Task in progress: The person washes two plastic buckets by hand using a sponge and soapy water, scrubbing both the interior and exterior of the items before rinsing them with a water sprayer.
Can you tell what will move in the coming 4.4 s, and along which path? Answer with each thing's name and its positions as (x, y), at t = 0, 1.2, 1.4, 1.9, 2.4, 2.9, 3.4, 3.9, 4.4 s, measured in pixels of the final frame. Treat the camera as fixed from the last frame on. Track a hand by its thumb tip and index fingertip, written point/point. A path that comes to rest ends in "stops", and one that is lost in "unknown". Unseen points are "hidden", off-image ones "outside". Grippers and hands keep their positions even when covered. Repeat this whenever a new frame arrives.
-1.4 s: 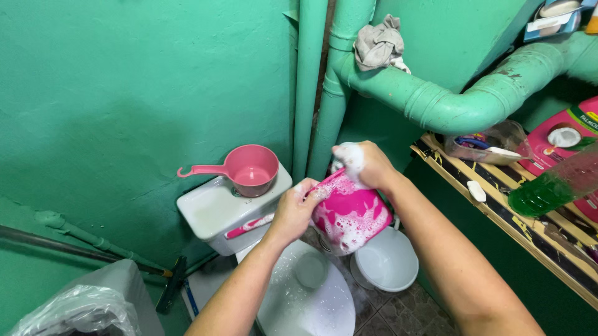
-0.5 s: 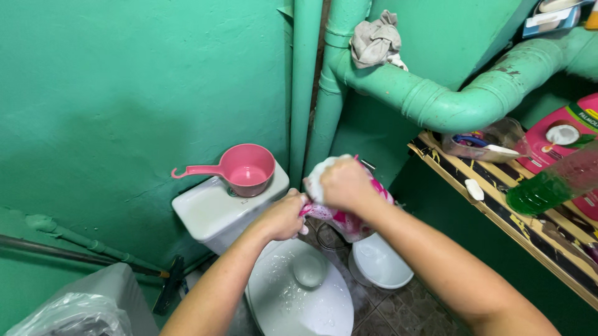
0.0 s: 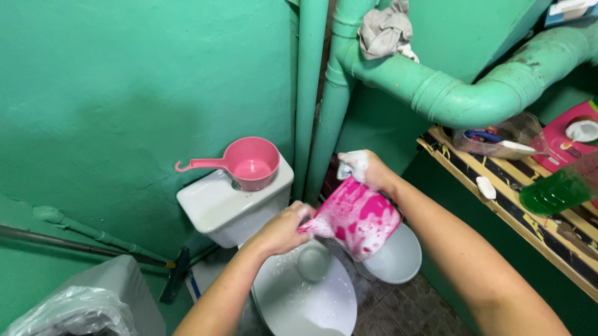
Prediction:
magenta plastic water dipper: (360, 218) (268, 242) (270, 247) (297, 237) (362, 246) (398, 256) (405, 262) (396, 234) (393, 225)
soapy blue sponge: (350, 166) (314, 255) (313, 257) (317, 225) (379, 205) (423, 234) (443, 254) (434, 218) (429, 214)
left hand: (315, 233)/(317, 213) (261, 247)/(260, 246) (262, 252)/(259, 250) (298, 235)/(293, 231) (353, 223)/(347, 216) (408, 222)/(399, 217) (409, 237)/(395, 231) (400, 204)/(390, 200) (394, 194)/(385, 189)
right hand: (341, 156)/(341, 172) (314, 262)/(315, 261) (308, 260)/(310, 257) (309, 233)/(311, 211) (372, 211)/(370, 197) (420, 240)/(433, 210) (426, 257)/(436, 227) (424, 220)/(437, 199) (417, 214)/(439, 197)

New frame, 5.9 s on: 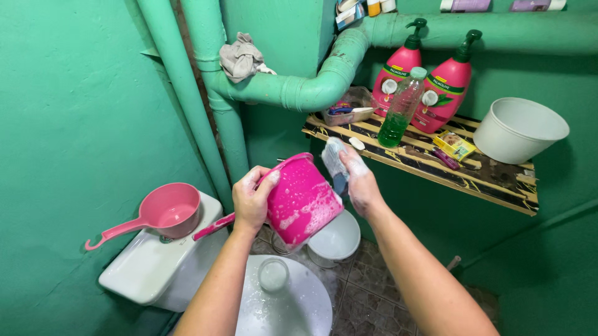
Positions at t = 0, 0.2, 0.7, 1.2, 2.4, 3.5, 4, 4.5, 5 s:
magenta plastic water dipper: (302, 201) (305, 211) (303, 217) (292, 226) (293, 220) (300, 224) (304, 225) (294, 223) (293, 233)
soapy blue sponge: (335, 163) (319, 155) (312, 164) (299, 192) (315, 196) (321, 174) (317, 176) (313, 198) (312, 200)
left hand: (275, 174)/(277, 178) (279, 180)/(280, 184) (268, 167)/(275, 189) (273, 166)/(274, 188) (273, 174)/(272, 190) (246, 174)/(263, 202) (294, 184)/(286, 194) (278, 177)/(269, 202) (266, 184)/(266, 208)
right hand: (344, 153)/(332, 141) (320, 158)/(310, 150) (310, 161)/(304, 151) (290, 205)/(291, 194) (305, 195)/(302, 188) (314, 162)/(309, 177) (309, 177)/(317, 160) (308, 210)/(314, 187) (303, 206)/(306, 193)

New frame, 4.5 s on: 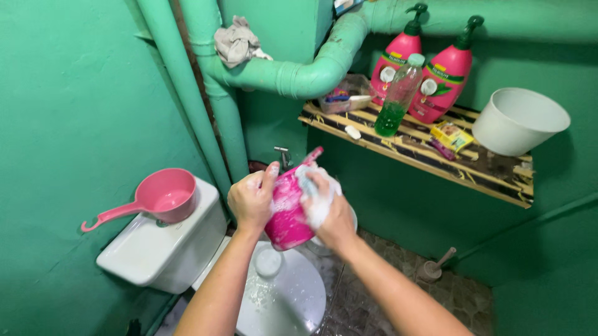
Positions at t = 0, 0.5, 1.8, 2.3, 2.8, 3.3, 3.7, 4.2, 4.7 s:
magenta plastic water dipper: (291, 211) (290, 221) (283, 184) (280, 200) (270, 197) (283, 202) (275, 171) (300, 223) (306, 196)
soapy blue sponge: (310, 187) (309, 188) (290, 201) (324, 185) (305, 184) (326, 177) (326, 188) (324, 180) (301, 215)
left hand: (275, 165)/(266, 189) (263, 171)/(263, 195) (259, 176)/(259, 190) (239, 184)/(253, 181) (230, 188)/(244, 184) (239, 188)/(256, 181) (239, 178)/(251, 171) (264, 194)/(275, 195) (266, 180)/(282, 192)
right hand: (305, 198)/(311, 175) (300, 194)/(303, 181) (282, 214)/(280, 192) (313, 184)/(322, 161) (295, 191)/(299, 166) (325, 176)/(329, 156) (319, 192)/(330, 168) (321, 167)/(319, 176) (298, 219)/(299, 203)

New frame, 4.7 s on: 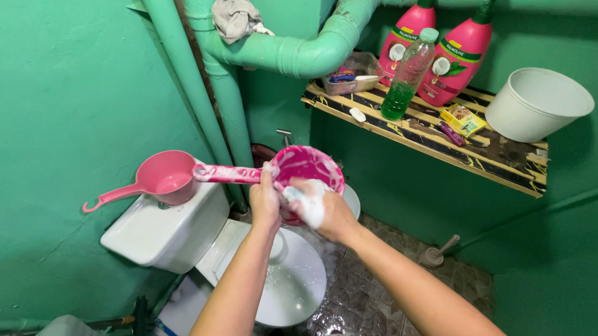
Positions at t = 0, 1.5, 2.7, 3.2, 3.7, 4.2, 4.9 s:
magenta plastic water dipper: (306, 179) (323, 183) (305, 191) (309, 205) (315, 174) (298, 177) (299, 175)
soapy blue sponge: (299, 198) (285, 187) (280, 211) (290, 225) (305, 205) (314, 194) (291, 206)
left hand: (265, 161)/(282, 174) (245, 157)/(276, 156) (224, 162)/(252, 164) (242, 156)/(262, 170) (295, 161)/(281, 144) (275, 181)/(261, 153) (277, 177)/(262, 148)
right hand: (296, 202)/(298, 186) (285, 178)/(283, 175) (273, 216)/(268, 210) (280, 225)/(279, 220) (298, 214)/(294, 202) (303, 208)/(294, 199) (290, 223)/(284, 205)

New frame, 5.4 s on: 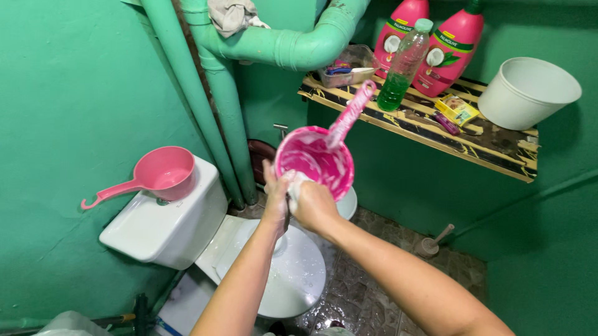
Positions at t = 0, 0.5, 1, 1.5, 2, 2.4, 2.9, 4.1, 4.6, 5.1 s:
magenta plastic water dipper: (314, 164) (293, 168) (303, 175) (292, 162) (310, 173) (309, 169) (309, 172) (306, 171) (294, 170) (292, 173)
soapy blue sponge: (296, 189) (319, 175) (316, 190) (295, 189) (286, 186) (287, 167) (307, 159) (306, 169) (284, 190) (281, 202)
left hand: (291, 175)/(265, 162) (280, 169)/(267, 140) (286, 164)/(275, 142) (264, 168)/(249, 143) (276, 178)/(275, 157) (282, 179)/(269, 158) (290, 184)/(273, 159) (286, 183)/(274, 154) (268, 178)/(259, 150) (255, 178)/(260, 150)
right hand: (294, 195)/(290, 184) (313, 190)/(303, 179) (309, 198)/(302, 193) (294, 216)/(279, 187) (291, 189)/(292, 189) (286, 178)/(289, 177) (309, 171)/(310, 171) (302, 186)/(305, 184) (279, 198)/(278, 187) (291, 212)/(275, 198)

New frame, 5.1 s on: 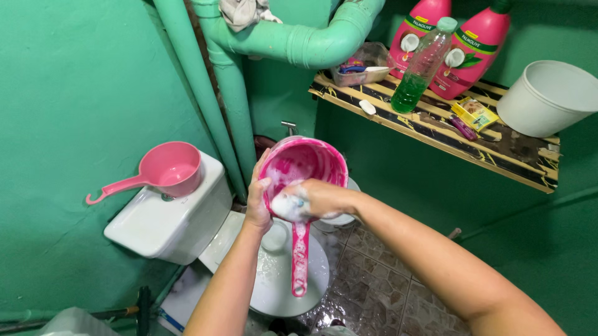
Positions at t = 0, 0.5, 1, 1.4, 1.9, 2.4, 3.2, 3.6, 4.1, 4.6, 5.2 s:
soapy blue sponge: (291, 204) (302, 188) (296, 201) (295, 199) (295, 199) (288, 199) (290, 176) (290, 179) (286, 192) (291, 203) (303, 198)
left hand: (266, 180)/(272, 150) (275, 173)/(277, 143) (274, 169)/(282, 140) (277, 174)/(286, 141) (276, 174)/(289, 145) (268, 170)/(278, 146) (273, 173)/(284, 151) (272, 173)/(289, 161) (265, 172)/(291, 167) (263, 177)/(284, 164) (274, 178)/(273, 150)
right hand: (301, 215)/(285, 200) (310, 213)/(297, 198) (296, 210)/(291, 200) (296, 210)/(291, 199) (297, 210)/(292, 199) (289, 207)/(285, 199) (279, 181)/(282, 176) (280, 183)/(281, 179) (282, 199)/(280, 192) (291, 208)/(285, 200) (303, 216)/(298, 209)

